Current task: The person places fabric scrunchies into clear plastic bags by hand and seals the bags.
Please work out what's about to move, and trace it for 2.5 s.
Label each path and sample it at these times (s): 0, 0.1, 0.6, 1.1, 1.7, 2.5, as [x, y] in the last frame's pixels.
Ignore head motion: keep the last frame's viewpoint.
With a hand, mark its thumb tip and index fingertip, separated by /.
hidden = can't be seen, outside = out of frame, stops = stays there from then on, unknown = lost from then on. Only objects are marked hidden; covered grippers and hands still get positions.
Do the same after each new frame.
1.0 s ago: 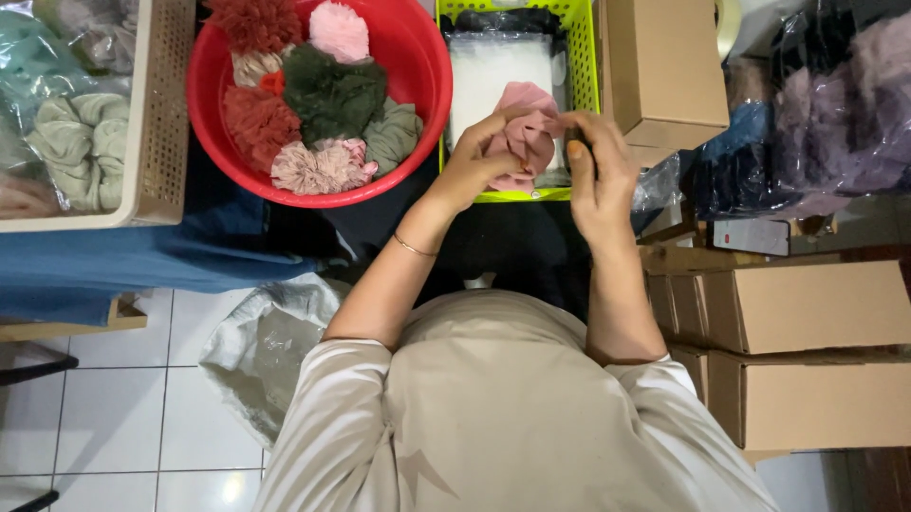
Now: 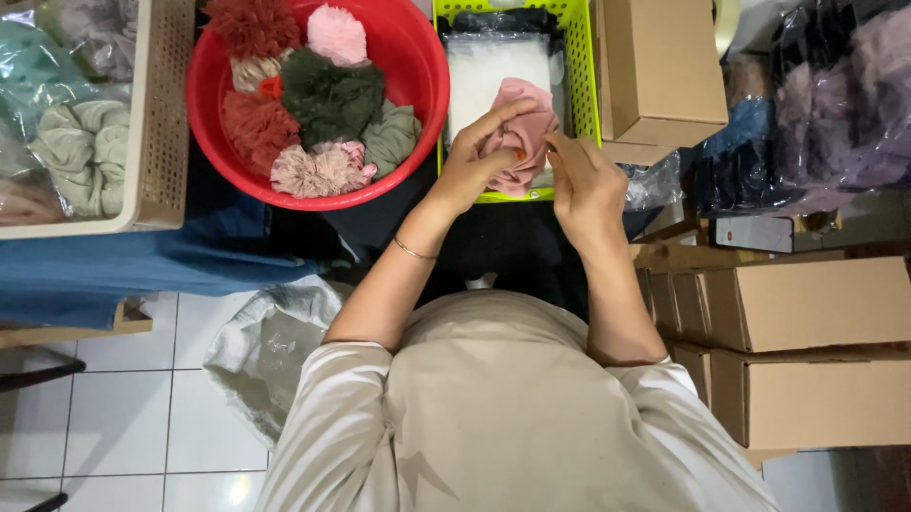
left hand: [526, 157]/[537, 103] [524, 159]/[537, 105] [516, 154]/[527, 96] [511, 152]/[525, 95] [516, 161]/[528, 116] [514, 160]/[520, 124]
right hand: [550, 153]/[545, 139] [551, 154]/[546, 138] [565, 149]/[556, 129] [571, 154]/[559, 133] [559, 143]/[558, 116] [538, 151]/[566, 114]

